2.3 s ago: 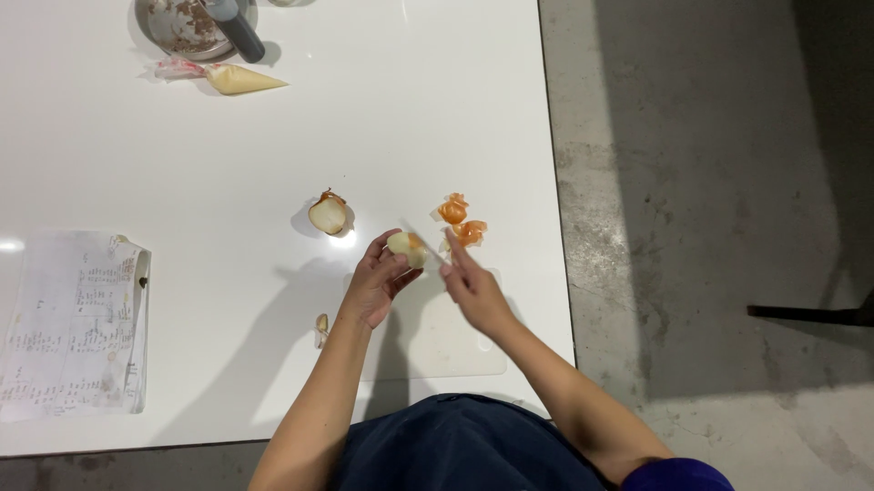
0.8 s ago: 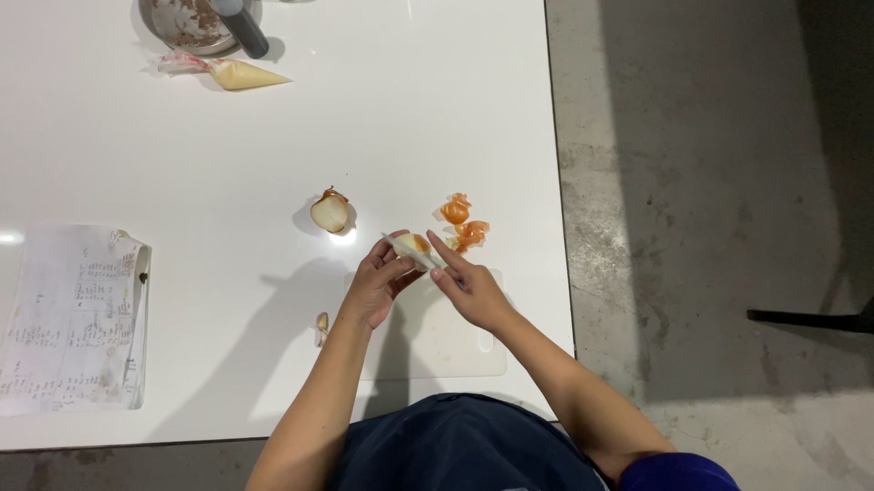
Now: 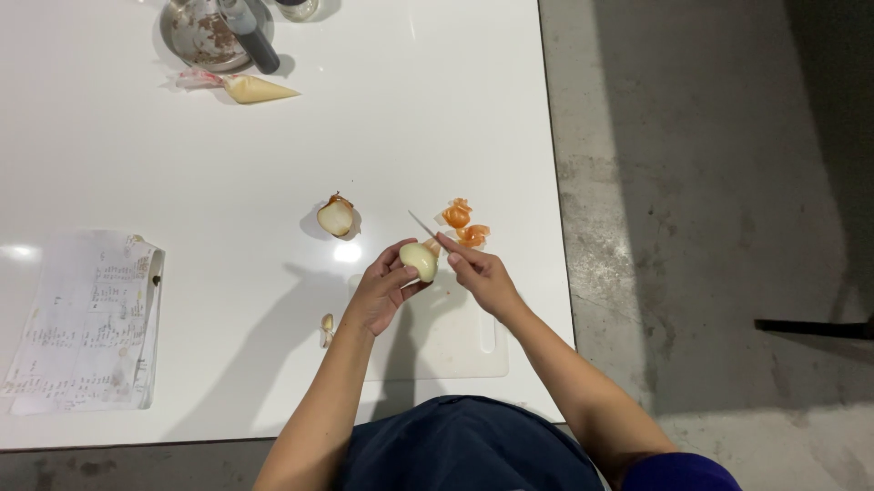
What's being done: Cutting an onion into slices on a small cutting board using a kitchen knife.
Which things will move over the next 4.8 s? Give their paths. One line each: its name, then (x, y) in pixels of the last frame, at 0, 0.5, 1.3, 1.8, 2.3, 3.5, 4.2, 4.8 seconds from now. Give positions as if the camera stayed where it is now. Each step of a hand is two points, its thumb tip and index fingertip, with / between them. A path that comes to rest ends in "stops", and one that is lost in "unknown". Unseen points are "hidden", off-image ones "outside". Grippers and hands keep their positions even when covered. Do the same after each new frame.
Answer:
small kitchen knife: (437, 237) (442, 201) (443, 250) (442, 234) (424, 308) (411, 324) (389, 308) (406, 321)
peeled onion half: (418, 261) (389, 272) (380, 299) (385, 308) (385, 318) (379, 307) stops
scrap of onion skin: (433, 247) (444, 212) hidden hidden hidden hidden hidden hidden
left hand: (413, 268)/(409, 241) (387, 273)/(392, 251) (387, 303)/(375, 288) (381, 317)/(372, 300) (383, 326)/(388, 305) (375, 324)/(382, 308) stops
right hand: (448, 257)/(437, 238) (452, 212)/(447, 208) (438, 256)/(439, 269) (439, 248)/(434, 247) (443, 328)/(426, 302) (435, 358)/(414, 321) (416, 345)/(392, 305) (429, 359)/(415, 323)

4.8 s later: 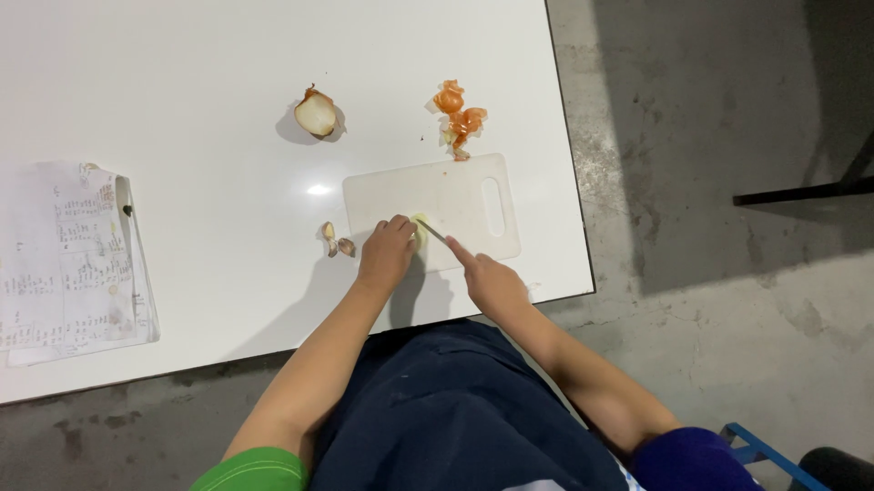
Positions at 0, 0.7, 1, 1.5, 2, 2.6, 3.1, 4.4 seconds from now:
small kitchen knife: (442, 239) (445, 248) (447, 248) (422, 231) (456, 258) (419, 230) (456, 257) (441, 245)
right hand: (470, 274)/(451, 239) (473, 283)/(450, 245) (476, 284)/(453, 246) (452, 265)/(424, 227) (486, 293)/(461, 255) (449, 263)/(423, 224) (483, 292)/(459, 252) (468, 278)/(449, 240)

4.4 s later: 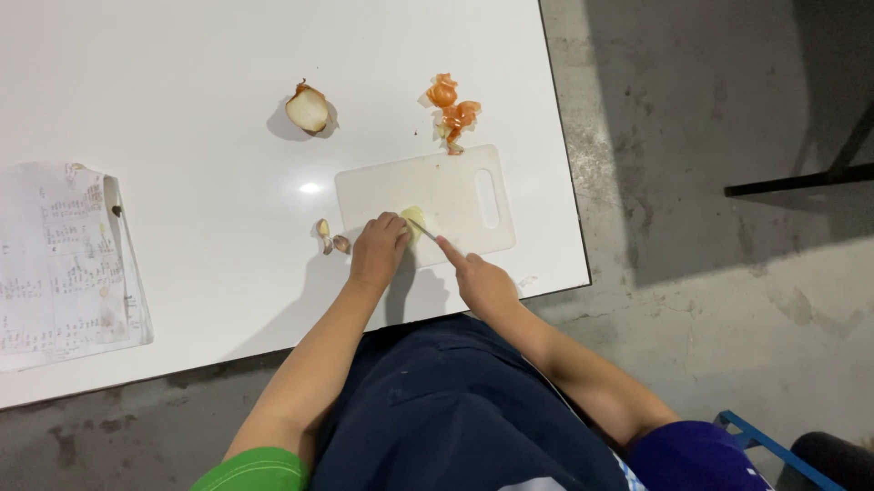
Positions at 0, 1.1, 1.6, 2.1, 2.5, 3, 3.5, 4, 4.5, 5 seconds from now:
small kitchen knife: (436, 239) (438, 242) (427, 238) (420, 231) (445, 247) (427, 236) (414, 227) (423, 232) (422, 229) (449, 248)
right hand: (463, 272)/(444, 234) (465, 276)/(446, 241) (453, 271)/(432, 234) (454, 266)/(424, 228) (475, 282)/(452, 244) (455, 270)/(433, 235) (445, 259)/(418, 222) (460, 270)/(430, 231) (454, 261)/(428, 226) (481, 284)/(451, 244)

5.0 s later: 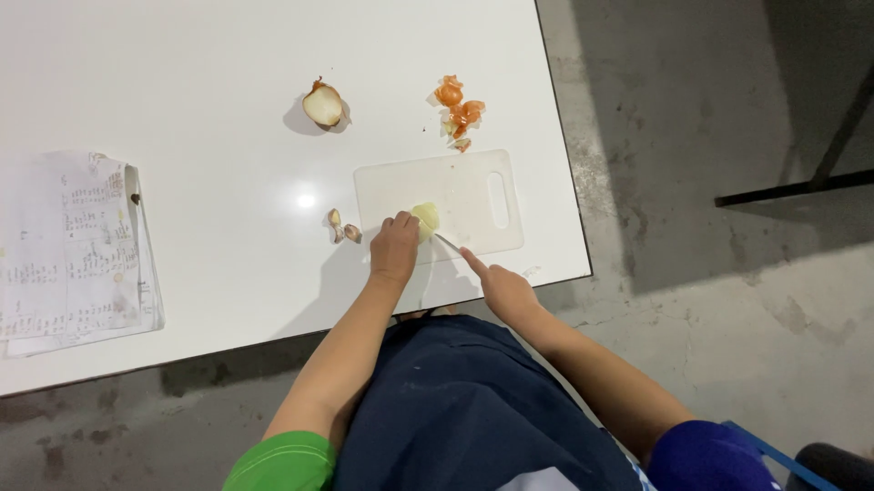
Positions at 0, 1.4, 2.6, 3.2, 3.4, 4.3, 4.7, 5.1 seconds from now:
small kitchen knife: (459, 250) (424, 232) (442, 243) (421, 235) (420, 235) (436, 243) (424, 240) (448, 256)
right hand: (490, 285)/(461, 246) (452, 265)/(428, 227) (475, 281)/(449, 242) (452, 270)/(424, 232) (451, 269)/(425, 230) (465, 277)/(441, 242) (453, 275)/(428, 236) (479, 288)/(451, 249)

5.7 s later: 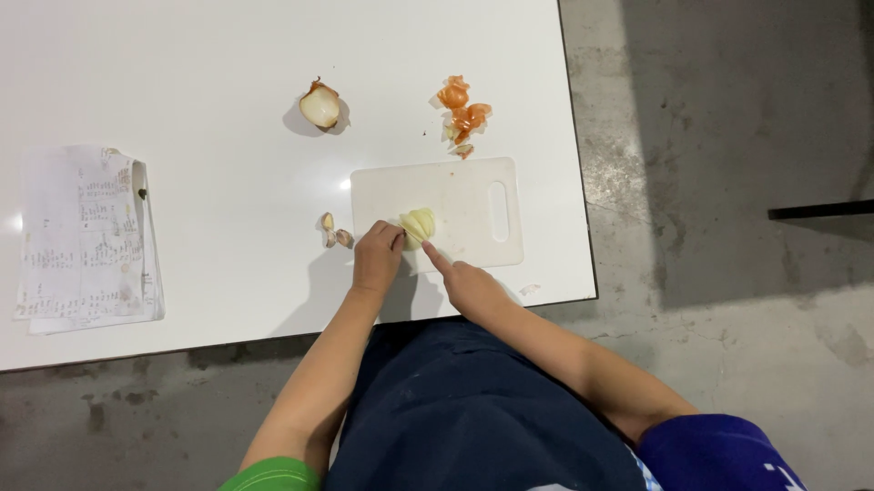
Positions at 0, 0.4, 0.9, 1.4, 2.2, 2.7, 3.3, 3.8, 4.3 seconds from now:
right hand: (452, 282)/(428, 241) (443, 275)/(417, 234) (449, 269)/(426, 230) (466, 279)/(436, 237) (451, 279)/(430, 239) (450, 275)/(424, 234) (456, 280)/(430, 238) (472, 289)/(444, 245) (456, 279)/(437, 244)

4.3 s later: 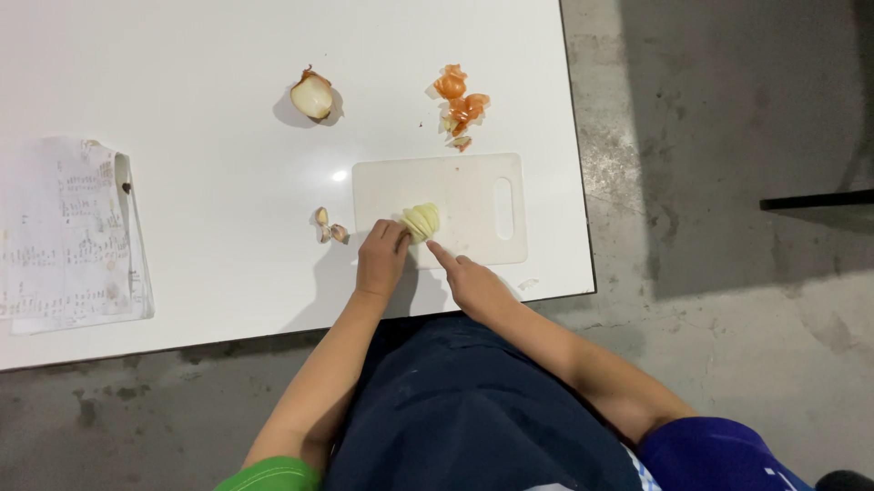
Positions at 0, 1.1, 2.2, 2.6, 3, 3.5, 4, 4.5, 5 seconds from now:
small kitchen knife: (427, 241) (424, 241) (422, 241) (424, 238) (435, 241) (489, 236) (492, 236) (482, 240) (431, 232)
peeled onion half: (419, 222) (423, 224) (421, 225) (422, 221) (422, 219) (430, 217) (434, 221) (435, 223) (413, 250)
small bunch of onion slices: hidden hidden hidden hidden hidden hidden hidden (439, 211) (408, 213)
left hand: (406, 238)/(402, 226) (405, 238)/(405, 235) (406, 237)/(404, 235) (405, 237)/(410, 228) (405, 238)/(407, 220) (394, 226)/(393, 200) (412, 237)/(435, 202) (426, 242)/(433, 221) (414, 266)/(416, 250)
right hand: (452, 275)/(432, 239) (453, 274)/(432, 236) (457, 277)/(427, 238) (453, 265)/(428, 231) (468, 270)/(441, 239) (505, 271)/(494, 235) (504, 267)/(497, 232) (492, 270)/(484, 236) (446, 267)/(442, 228)

